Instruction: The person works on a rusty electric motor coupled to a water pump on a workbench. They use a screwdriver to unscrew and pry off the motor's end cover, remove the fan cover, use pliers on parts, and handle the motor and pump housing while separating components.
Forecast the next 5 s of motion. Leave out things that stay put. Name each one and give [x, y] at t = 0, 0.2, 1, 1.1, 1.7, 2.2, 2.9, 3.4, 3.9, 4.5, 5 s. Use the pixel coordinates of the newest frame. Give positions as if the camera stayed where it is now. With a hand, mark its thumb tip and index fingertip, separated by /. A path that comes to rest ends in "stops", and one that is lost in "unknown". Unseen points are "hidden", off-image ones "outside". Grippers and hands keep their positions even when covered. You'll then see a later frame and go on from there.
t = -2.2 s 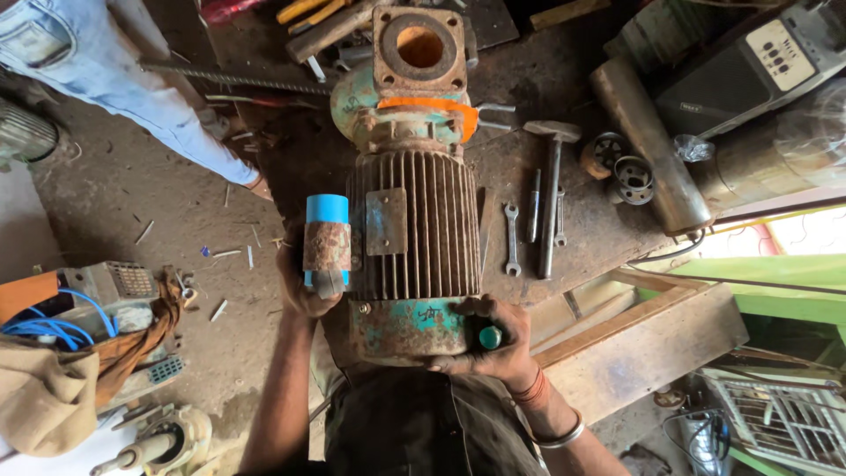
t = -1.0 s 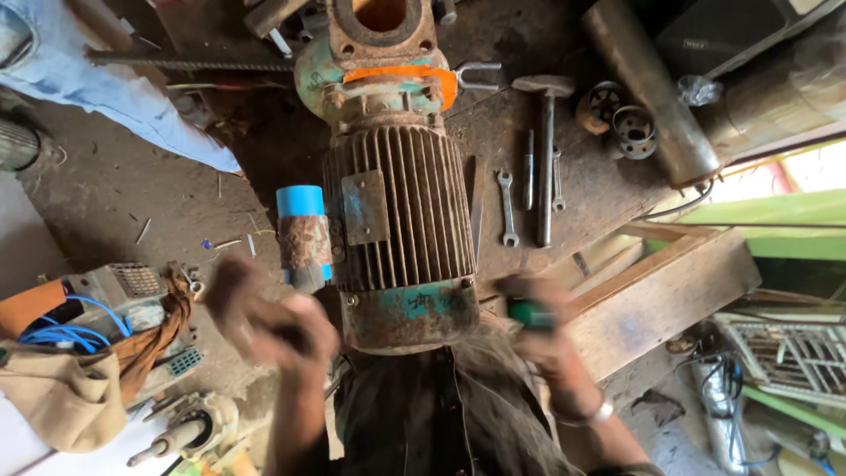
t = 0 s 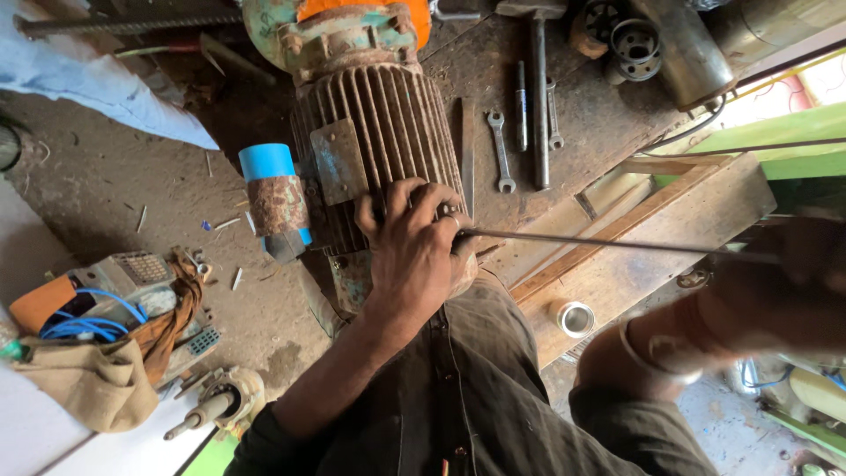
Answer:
long green-handled screwdriver: [674, 249] [680, 197] [706, 195] [702, 228] [699, 192] [741, 171] [549, 150] [534, 124] [523, 20] [523, 203] [542, 149]
steel-handled hammer: [539, 86] [539, 86] [539, 86] [539, 86] [539, 86] [539, 86] [539, 86] [520, 14] outside stops
larger open-ended spanner: [501, 152] [501, 152] [501, 152] [501, 152] [501, 152] [501, 152] [501, 152] [501, 152] [501, 152] [496, 130] [501, 99]
slim marker pen: [521, 106] [521, 106] [521, 106] [521, 106] [521, 106] [521, 106] [521, 106] [508, 47] outside outside outside
flat metal file: [468, 156] [468, 156] [468, 156] [468, 156] [468, 156] [468, 156] [468, 156] [468, 156] [468, 156] [480, 121] [524, 80]
left hand: [479, 249]/[463, 230] [477, 243]/[459, 227] [480, 243]/[464, 228] [480, 246]/[462, 228] [473, 250]/[459, 229] [475, 243]/[453, 227] [471, 249]/[467, 228] [468, 248]/[463, 226] [466, 238]/[455, 229] [472, 231]/[457, 223] [470, 241]/[459, 220]
right hand: outside outside outside outside outside outside [510, 132]/[545, 121] [485, 55]/[506, 61] outside [479, 166]/[493, 156] [511, 112]/[527, 114]

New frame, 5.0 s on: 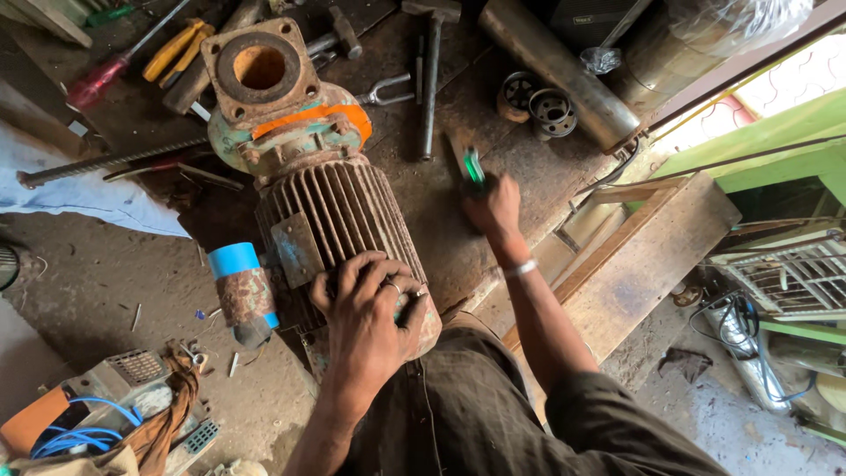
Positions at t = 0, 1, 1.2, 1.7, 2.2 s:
long green-handled screwdriver: [494, 209] [470, 245] [489, 260] [501, 262] [484, 212]
larger open-ended spanner: [448, 170] [447, 117] stops
flat metal file: [461, 159] [436, 123] stops
left hand: [428, 306]/[416, 288] [429, 300]/[419, 281] [429, 300]/[420, 289] [399, 306]/[397, 295] [328, 343]/[315, 334]
right hand: [462, 181]/[476, 181] [444, 223]/[454, 215] [443, 224]/[451, 214] [477, 281]/[483, 265] [466, 216]/[478, 214]

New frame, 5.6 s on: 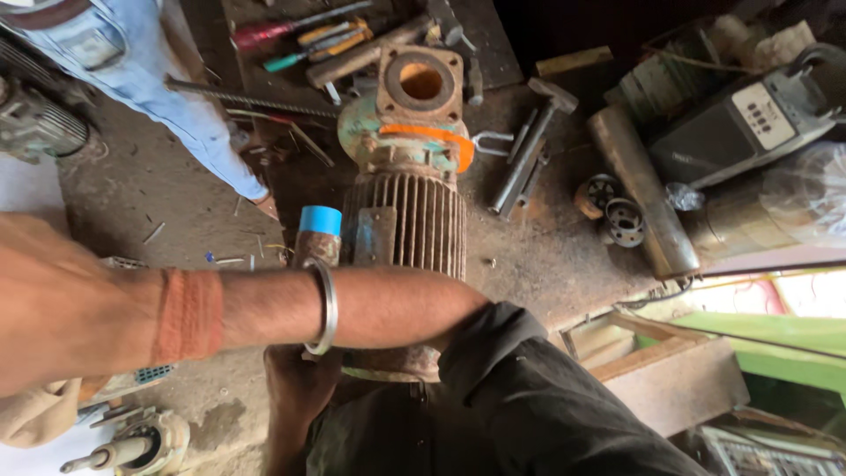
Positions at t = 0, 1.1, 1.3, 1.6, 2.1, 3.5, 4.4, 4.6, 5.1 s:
long green-handled screwdriver: hidden [66, 305] [95, 277] [307, 139] [534, 224] [537, 252] stops
left hand: [339, 335]/[334, 332] [350, 305]/[336, 308] [353, 309]/[337, 303] [350, 310]/[337, 305] [351, 307]/[335, 303] [346, 304]/[334, 311] [347, 314]/[335, 309] [348, 305]/[335, 309] [344, 314]/[333, 309]

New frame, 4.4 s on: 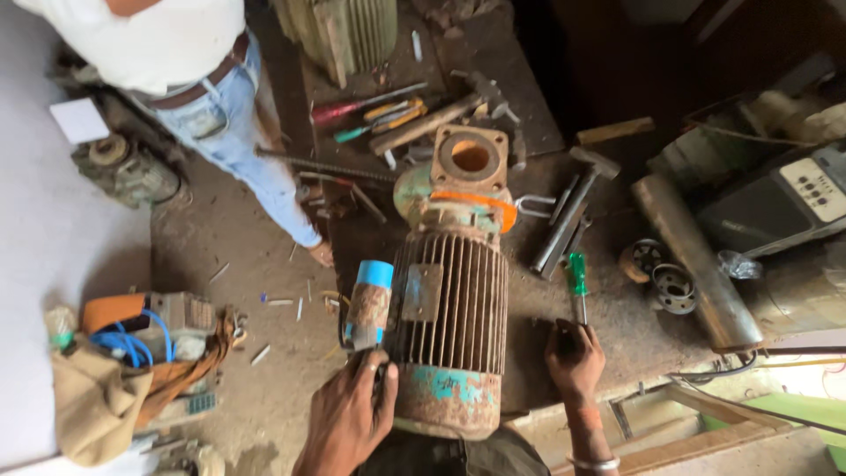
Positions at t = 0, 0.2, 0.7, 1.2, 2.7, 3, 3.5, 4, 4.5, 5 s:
rusty teal fan cover: [447, 401] [447, 401] [447, 401] [447, 401] [447, 401] [420, 408] [436, 413] [434, 423] [443, 443] [446, 463]
long green-handled screwdriver: [582, 315] [583, 314] [582, 318] [581, 319] [569, 332] stops
small cover screw: hidden hidden hidden hidden hidden [381, 392] [434, 368] [489, 344] [545, 319] [545, 319]
left hand: [393, 368]/[381, 361] [393, 358]/[381, 361] [389, 367]/[379, 361] [388, 367]/[381, 357] [392, 347]/[380, 366] [395, 374]/[382, 372] outside/[444, 447] [371, 400]/[377, 387] [388, 427]/[373, 375] [380, 449]/[387, 401]
right hand: [556, 329]/[560, 321] [557, 327]/[559, 320] [555, 329]/[557, 323] [555, 329]/[556, 322] [527, 347]/[527, 348] [440, 381]/[437, 377] [459, 473]/[455, 450] [554, 370]/[553, 360] [549, 352]/[548, 345] [502, 406]/[493, 408]

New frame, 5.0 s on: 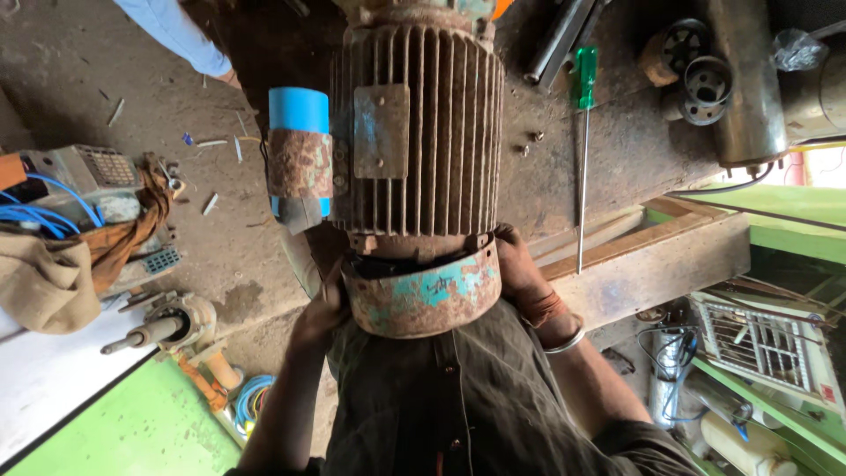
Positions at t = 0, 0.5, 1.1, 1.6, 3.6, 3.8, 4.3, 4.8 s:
rusty electric motor with pump: [416, 103] [416, 103] [416, 103] [402, 118] [358, 157] [360, 154] stops
rusty teal fan cover: [423, 296] [413, 280] [415, 296] [396, 277] [238, 245] [240, 241] [231, 263] [235, 251]
long green-handled screwdriver: [583, 159] [583, 159] [583, 159] [583, 159] hidden [560, 338] [519, 307] [540, 244]
left hand: [352, 296]/[353, 246] [326, 258]/[363, 238] [370, 340]/[344, 246] [336, 314]/[339, 219] [251, 265]/[296, 233] [251, 265]/[294, 231] [232, 271]/[302, 226] [230, 275]/[279, 225]
right hand: [479, 238]/[469, 240] [472, 240]/[456, 239] [506, 207]/[454, 226] [488, 228]/[415, 229] unknown

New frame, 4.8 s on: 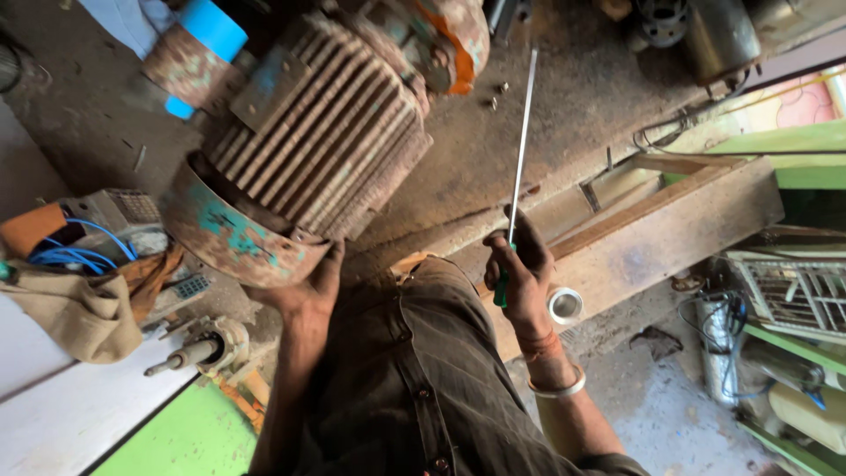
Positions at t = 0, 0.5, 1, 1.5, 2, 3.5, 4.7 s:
rusty electric motor with pump: [330, 116] [337, 134] [312, 127] [281, 137] [277, 126] [258, 95] [296, 100]
rusty teal fan cover: [235, 238] [204, 236] [166, 196] [160, 174] [147, 160] [136, 168] [163, 148]
long green-handled screwdriver: [517, 182] [505, 172] [466, 276] [314, 304] [316, 284] [333, 271] [324, 250]
left hand: [235, 263]/[276, 214] [223, 241]/[260, 210] [172, 216]/[235, 187] [160, 210]/[242, 190] [146, 199]/[233, 179] [157, 203]/[244, 186] [195, 208]/[240, 164]
right hand: [500, 240]/[509, 205] [505, 243]/[500, 210] [464, 350]/[466, 320] [334, 371]/[339, 346] [345, 340]/[342, 323] [364, 309]/[366, 302] [362, 286]/[343, 296]

